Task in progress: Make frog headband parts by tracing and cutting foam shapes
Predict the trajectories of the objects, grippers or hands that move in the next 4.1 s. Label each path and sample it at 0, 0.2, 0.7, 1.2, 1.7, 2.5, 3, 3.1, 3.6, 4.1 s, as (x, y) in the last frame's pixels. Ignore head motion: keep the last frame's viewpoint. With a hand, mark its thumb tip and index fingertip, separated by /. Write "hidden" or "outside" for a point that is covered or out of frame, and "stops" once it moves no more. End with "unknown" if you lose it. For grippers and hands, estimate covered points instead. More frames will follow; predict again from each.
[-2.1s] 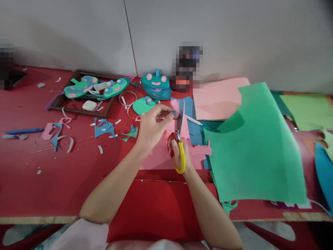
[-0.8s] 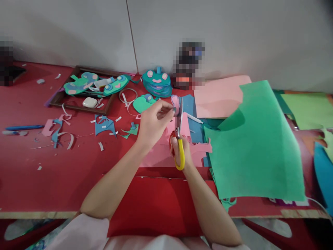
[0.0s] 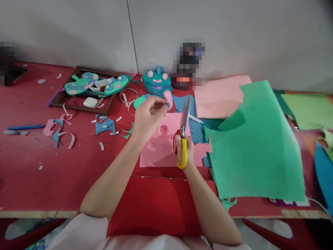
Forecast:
scissors with yellow and red handles: (183, 133) (197, 132) (200, 126) (190, 129) (185, 128) (202, 134) stops
small pink foam mouth piece: (169, 99) (166, 97) (152, 88) (148, 85) (152, 90) (186, 127) (184, 128) (183, 128) stops
green foam frog head cutout: (139, 103) (139, 103) (139, 103) (139, 103) (139, 103) (139, 103) (139, 103) (139, 103) (149, 101) (148, 85)
left hand: (167, 107)/(167, 105) (165, 105)/(163, 102) (150, 93)/(147, 92) (143, 92)/(143, 87) (145, 93)/(147, 90) (179, 126)/(183, 123) (157, 114)/(158, 110) (147, 112)/(144, 108) (145, 109)/(142, 103) (146, 103)/(150, 93)
right hand: (175, 135)/(176, 143) (188, 131)/(186, 143) (197, 129)/(200, 130) (193, 136)/(193, 127) (196, 135)/(197, 126) (192, 127)/(190, 127) (191, 127)/(189, 127) (189, 128)/(188, 128) stops

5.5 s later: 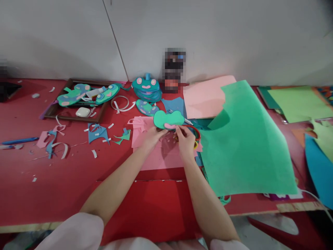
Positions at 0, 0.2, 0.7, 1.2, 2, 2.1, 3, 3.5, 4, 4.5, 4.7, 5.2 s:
right hand: (177, 126)/(175, 127) (177, 126)/(175, 127) (175, 127)/(175, 127) (170, 130)/(171, 128) (176, 126)/(177, 127) (177, 127)/(177, 127) (178, 126)/(178, 130) (185, 125)/(182, 128) (176, 127)/(176, 129) (178, 126)/(177, 133) (181, 125)/(179, 133) (178, 126)/(177, 129)

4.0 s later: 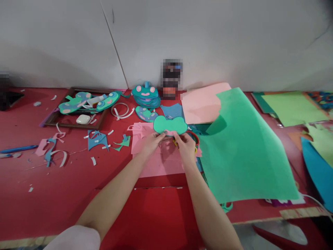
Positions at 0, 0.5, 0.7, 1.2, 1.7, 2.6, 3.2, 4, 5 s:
small pink foam mouth piece: (171, 133) (172, 133) (172, 133) (171, 132) (169, 131) (158, 132) (162, 128) (162, 128) (160, 130)
green foam frog head cutout: (170, 125) (171, 124) (171, 125) (171, 124) (170, 124) (163, 121) (161, 119) (162, 120) (160, 123)
left hand: (167, 131)/(169, 132) (170, 134)/(169, 134) (170, 134)/(170, 132) (170, 133)/(168, 132) (164, 129)/(160, 125) (160, 132)/(161, 128) (157, 127)/(154, 126) stops
right hand: (176, 133)/(176, 134) (177, 132)/(177, 139) (181, 131)/(179, 139) (178, 132)/(177, 135) (178, 129)/(176, 129) (167, 129)/(165, 127) (170, 128)/(168, 126) (166, 129)/(168, 124) (165, 131)/(165, 128)

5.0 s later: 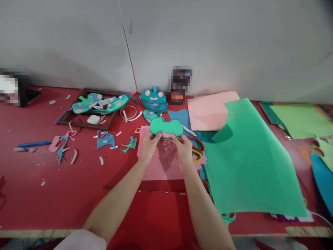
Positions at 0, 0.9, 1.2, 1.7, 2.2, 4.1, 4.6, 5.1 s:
small pink foam mouth piece: (166, 135) (167, 133) (167, 133) (167, 134) (167, 134) (156, 115) stops
green foam frog head cutout: (166, 127) (167, 125) (167, 126) (167, 126) (168, 126) (156, 110) stops

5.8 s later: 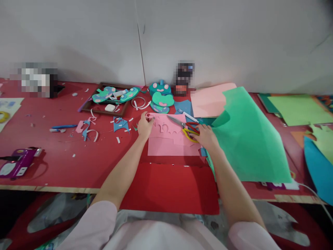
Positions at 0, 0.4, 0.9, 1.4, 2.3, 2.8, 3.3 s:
scissors with yellow and red handles: (185, 127) (184, 119) (145, 101) (143, 98) (140, 100) stops
white marker pen: (189, 117) (189, 117) (189, 117) (189, 117) (187, 115) (190, 109) (187, 119)
left hand: (153, 118)/(147, 111) (153, 119)/(153, 113) (153, 118)/(153, 116) (152, 119)/(153, 117) (153, 119)/(149, 111) (153, 117)/(151, 115) (156, 119)/(156, 121)
right hand: (192, 132)/(195, 129) (192, 126)/(195, 123) (146, 104)/(148, 110) (139, 101)/(143, 105) (185, 115)/(184, 113) (193, 115)/(194, 114) (188, 122)/(183, 114)

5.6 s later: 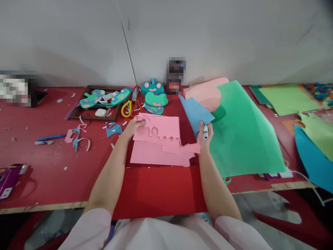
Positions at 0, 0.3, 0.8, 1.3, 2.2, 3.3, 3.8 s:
pink foam sheet with cutouts: (159, 136) (161, 134) (162, 134) (163, 136) (160, 137) (170, 135) (172, 140)
blue foam sheet: hidden (197, 111) (201, 109) (180, 111) (204, 108) (201, 109) (182, 116)
white marker pen: hidden (208, 131) (208, 133) (190, 132) (215, 133) (206, 134) (191, 134)
left hand: (146, 120)/(145, 120) (145, 121)/(144, 120) (146, 121)/(146, 120) (160, 128)/(160, 118) (167, 137)/(165, 126) (178, 136)/(178, 126) (170, 128)/(173, 122)

